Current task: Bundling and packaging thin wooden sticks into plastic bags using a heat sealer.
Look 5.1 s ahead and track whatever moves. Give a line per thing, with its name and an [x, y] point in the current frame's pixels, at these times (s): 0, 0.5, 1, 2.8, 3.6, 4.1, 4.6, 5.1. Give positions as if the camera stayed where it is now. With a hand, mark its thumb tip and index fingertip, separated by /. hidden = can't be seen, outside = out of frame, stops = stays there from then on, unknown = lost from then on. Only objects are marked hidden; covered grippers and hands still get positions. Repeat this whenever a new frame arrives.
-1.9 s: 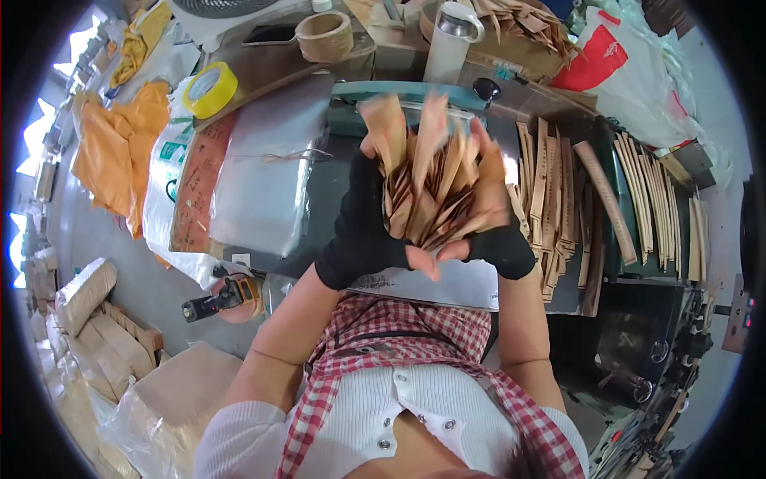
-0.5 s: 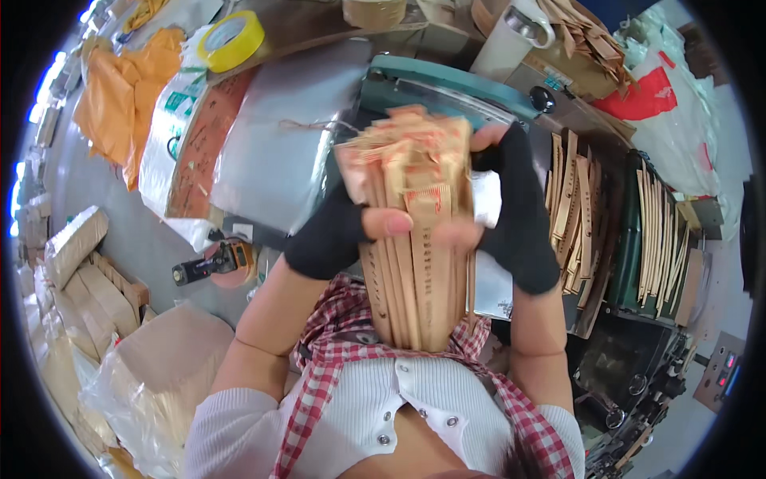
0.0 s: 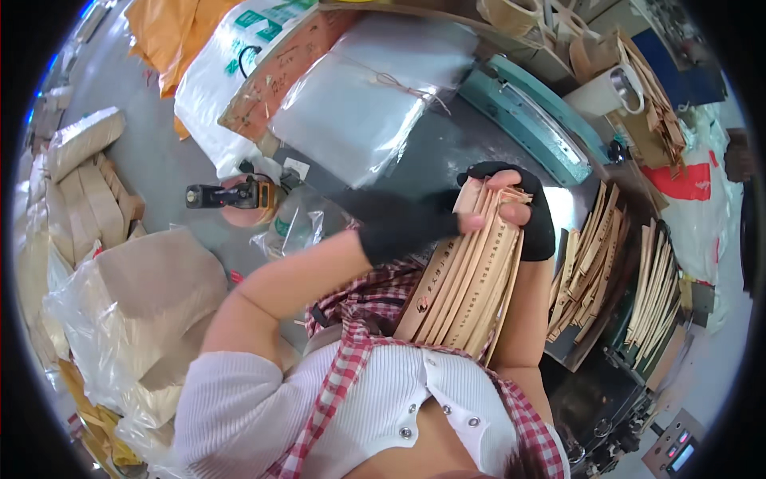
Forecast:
bundle of paper-sleeved sticks: [469, 269] [449, 257] [445, 244] [473, 240] [484, 197] [504, 204] [455, 167] [455, 167]
bundle of paper-sleeved sticks: [586, 266] [586, 266] [586, 266] [586, 266] [586, 266] [586, 266] [569, 248] [537, 263]
clear plastic bag: hidden [342, 125] [351, 119] [482, 188] [487, 192] [506, 198] [456, 163] [456, 163]
single paper-sleeved stick: hidden hidden hidden [397, 207] [463, 244] [463, 243] hidden hidden
left hand: [471, 214]/[481, 186] [357, 119]/[352, 114] [363, 111]/[364, 112] [459, 289]/[460, 286] [444, 241]/[443, 232] [471, 234]/[487, 219] [525, 237]/[525, 202] [549, 269]/[552, 228]
right hand: [510, 216]/[492, 180] [485, 183]/[470, 166] [472, 171]/[456, 157] [457, 273]/[470, 249] [440, 287]/[428, 269] [513, 249]/[525, 241] [614, 260]/[621, 267] [549, 286]/[555, 271]

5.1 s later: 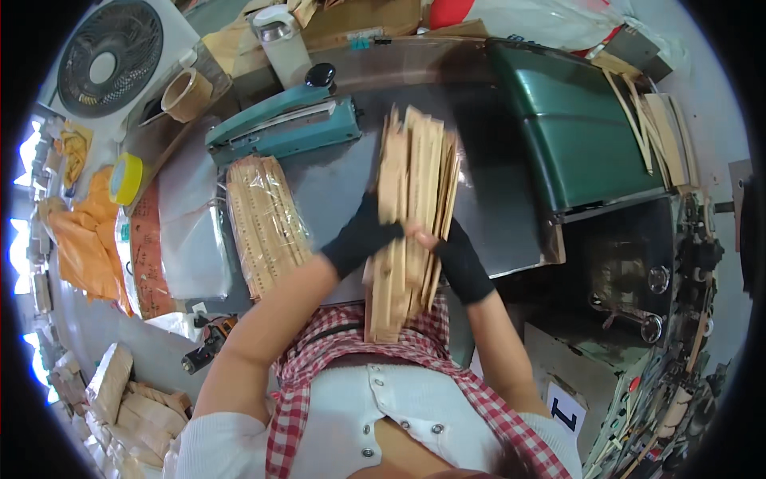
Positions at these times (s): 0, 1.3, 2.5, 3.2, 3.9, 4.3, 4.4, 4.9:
bundle of paper-sleeved sticks: [409, 216] [338, 177] [323, 296] [320, 285] [336, 288] [308, 286] [284, 296] [312, 292]
clear plastic bag: hidden hidden hidden [206, 249] [198, 256] [175, 252] [179, 250] [184, 247]
left hand: [413, 214]/[393, 175] [357, 258]/[284, 134] [267, 266]/[262, 233] [170, 226]/[175, 235] [212, 264]/[211, 263] [186, 252]/[198, 247] [216, 254]/[223, 252] [198, 226]/[198, 231]
right hand: [424, 230]/[427, 208] [320, 242]/[355, 106] [290, 238]/[269, 239] [283, 210]/[277, 214] [306, 204]/[290, 205] [264, 225]/[257, 231] [229, 245]/[228, 249] [271, 220]/[268, 222]

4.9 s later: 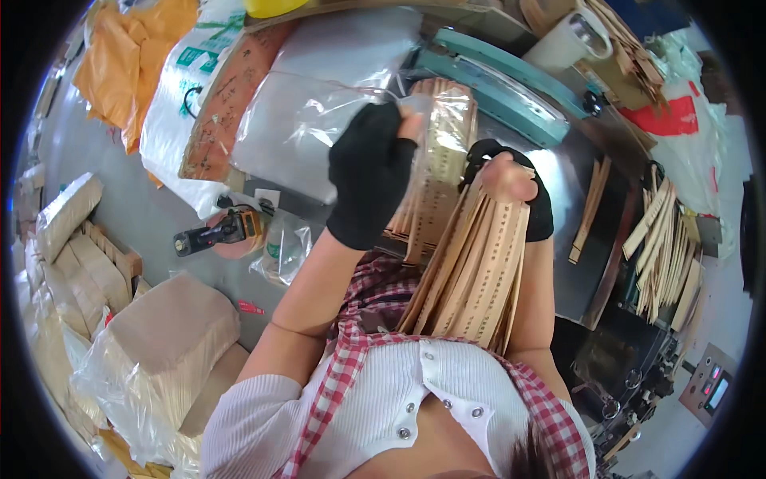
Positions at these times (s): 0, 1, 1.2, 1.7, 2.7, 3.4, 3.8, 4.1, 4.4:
bundle of paper-sleeved sticks: [437, 156] [437, 156] [437, 156] [437, 156] [437, 156] [437, 156] [437, 156] [437, 156] [401, 158]
bundle of paper-sleeved sticks: [473, 263] [473, 242] [464, 230] [583, 220] [503, 271] [484, 168] [484, 168] [485, 171] [475, 178]
clear plastic bag: [437, 150] [437, 150] [437, 150] [437, 150] [437, 150] [437, 150] [437, 150] [437, 150] [401, 158]
clear plastic bag: [359, 126] [477, 213] [466, 225] [588, 214] [489, 279] [485, 162] [485, 164] [486, 166] [476, 174]
teal heat sealer with lever: [500, 77] [500, 77] [500, 77] [500, 77] [500, 77] [514, 72] [516, 69] [535, 76] [541, 102]
left hand: [410, 120]/[400, 123] [426, 272]/[441, 249] [406, 297]/[408, 286] [606, 186]/[624, 178] [504, 271]/[525, 225] [501, 139]/[493, 130] [486, 148]/[471, 128] [380, 198]/[384, 159] [362, 214]/[370, 179]
right hand: [511, 186]/[484, 175] [500, 292]/[506, 279] [460, 318]/[476, 304] [654, 249]/[662, 220] [603, 262]/[615, 268] [570, 96]/[577, 85] [550, 115]/[576, 104] [553, 116]/[578, 104] [489, 199]/[528, 175]

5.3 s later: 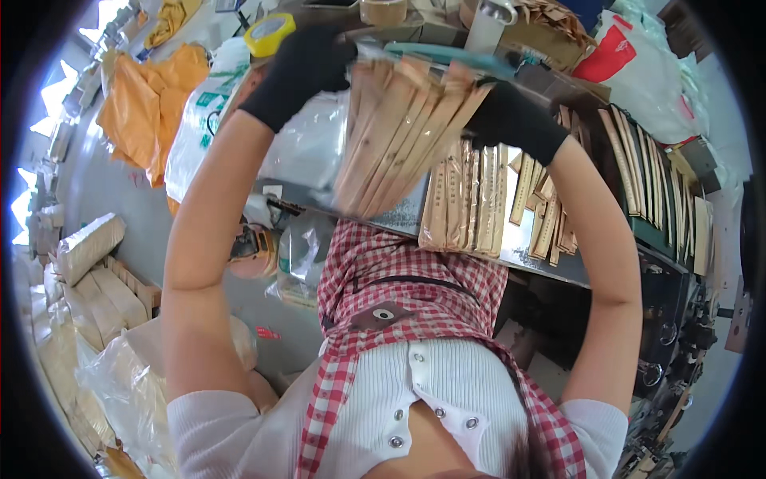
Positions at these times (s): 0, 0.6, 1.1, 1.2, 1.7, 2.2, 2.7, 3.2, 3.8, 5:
bundle of paper-sleeved sticks: [395, 138] [371, 164] [366, 171] [379, 173] [409, 136] [420, 103] [406, 125] [342, 198] [436, 138] [419, 165]
bundle of paper-sleeved sticks: [464, 201] [464, 201] [464, 201] [464, 201] [464, 201] [464, 201] [464, 201] [464, 201] [464, 201] [435, 196]
clear plastic bag: [395, 138] [371, 161] [367, 177] [380, 180] [409, 132] [397, 118] [405, 116] [319, 221] [436, 136] [421, 160]
clear plastic bag: [464, 199] [464, 199] [464, 199] [464, 199] [464, 199] [464, 199] [464, 199] [464, 199] [464, 199] [438, 193]
teal heat sealer with lever: [443, 57] [443, 57] [443, 57] [443, 57] [443, 57] [443, 57] [443, 57] [443, 57] [428, 50] [446, 68]
left hand: [355, 51]/[349, 53] [362, 63]/[351, 60] [306, 127]/[319, 104] [324, 139]/[333, 111] [287, 111]/[274, 86] [270, 123]/[258, 107] [302, 122]/[277, 118] [386, 191]/[376, 142] [442, 119]/[444, 108] [399, 151]/[391, 124]
right hand: [470, 102]/[468, 92] [384, 119]/[377, 84] [401, 174]/[382, 135] [413, 161]/[400, 128] [516, 112]/[536, 99] [481, 131]/[500, 117] [505, 119]/[529, 66] [406, 105]/[400, 91] [487, 35]/[494, 27] [438, 184]/[460, 170]

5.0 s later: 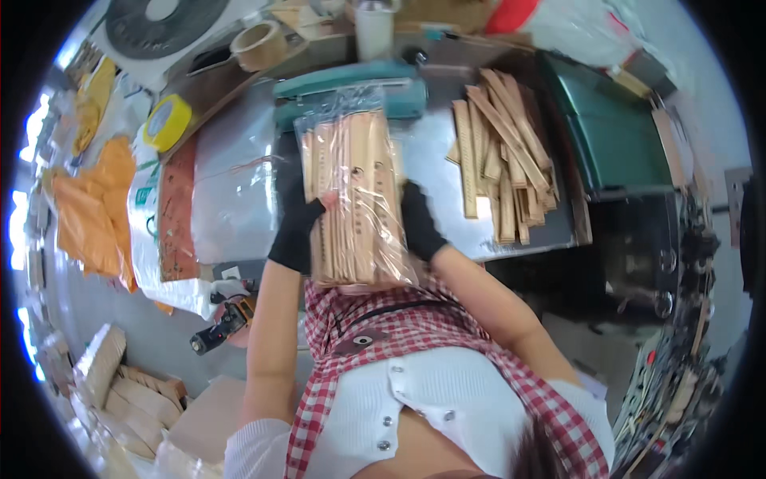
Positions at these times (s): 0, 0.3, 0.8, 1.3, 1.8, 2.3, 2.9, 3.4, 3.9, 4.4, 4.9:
bundle of paper-sleeved sticks: [353, 198] [311, 190] [300, 198] stops
bundle of paper-sleeved sticks: [377, 228] [358, 209] [346, 183] stops
bundle of paper-sleeved sticks: [503, 156] [502, 150] [477, 156] [435, 219] [472, 131] [448, 127] [386, 243] [384, 255] [384, 251] [388, 249] [388, 246]
clear plastic bag: [353, 192] [312, 184] [299, 194] stops
clear plastic bag: [377, 225] [360, 204] [345, 179] stops
clear plastic bag: hidden hidden hidden hidden hidden hidden hidden hidden [235, 213] [241, 215] [224, 230]
left hand: [326, 195]/[310, 168] [348, 229]/[329, 182] [481, 129]/[456, 124] [440, 184]/[435, 176] [471, 197]/[410, 101] [474, 194]/[398, 73] [370, 187]/[395, 165] [275, 225]/[262, 202] [201, 200]/[198, 199] [216, 193]/[214, 190] [271, 247]/[246, 245]
right hand: [381, 205]/[397, 181] [471, 132]/[492, 117] [490, 136]/[497, 131] [443, 199]/[433, 193] [446, 224]/[459, 140] [430, 184]/[460, 98] [377, 172]/[360, 143] [381, 172]/[361, 181] [381, 164]/[365, 170] [388, 163]/[371, 165] [388, 160]/[372, 166]

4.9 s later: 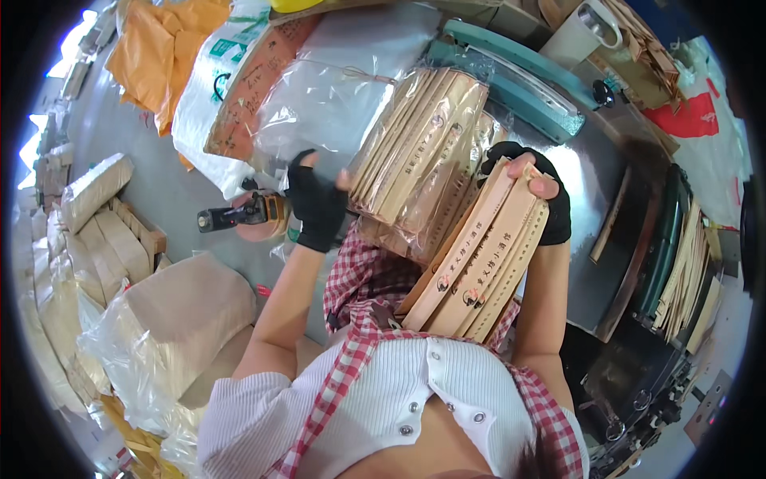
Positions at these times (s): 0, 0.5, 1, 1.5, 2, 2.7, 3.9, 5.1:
bundle of paper-sleeved sticks: [481, 254] [480, 263] [457, 258] [466, 259] [488, 268] [493, 252] [643, 254] [505, 188]
clear plastic bag: [311, 126] [319, 129] [409, 122] [415, 137] [468, 154] [512, 211] [648, 251] [512, 174]
left hand: [352, 172]/[327, 154] [316, 162]/[320, 149] [414, 152]/[424, 147] [430, 137]/[422, 144] [470, 106]/[462, 112] [441, 278]/[448, 261] [711, 149]/[712, 148] [523, 173]/[523, 143]
right hand: [540, 182]/[517, 173] [545, 192]/[522, 180] [470, 167]/[442, 166] [502, 172]/[471, 169] [556, 199]/[540, 191] [482, 318]/[482, 295] [726, 265]/[724, 253] [583, 83]/[598, 82]

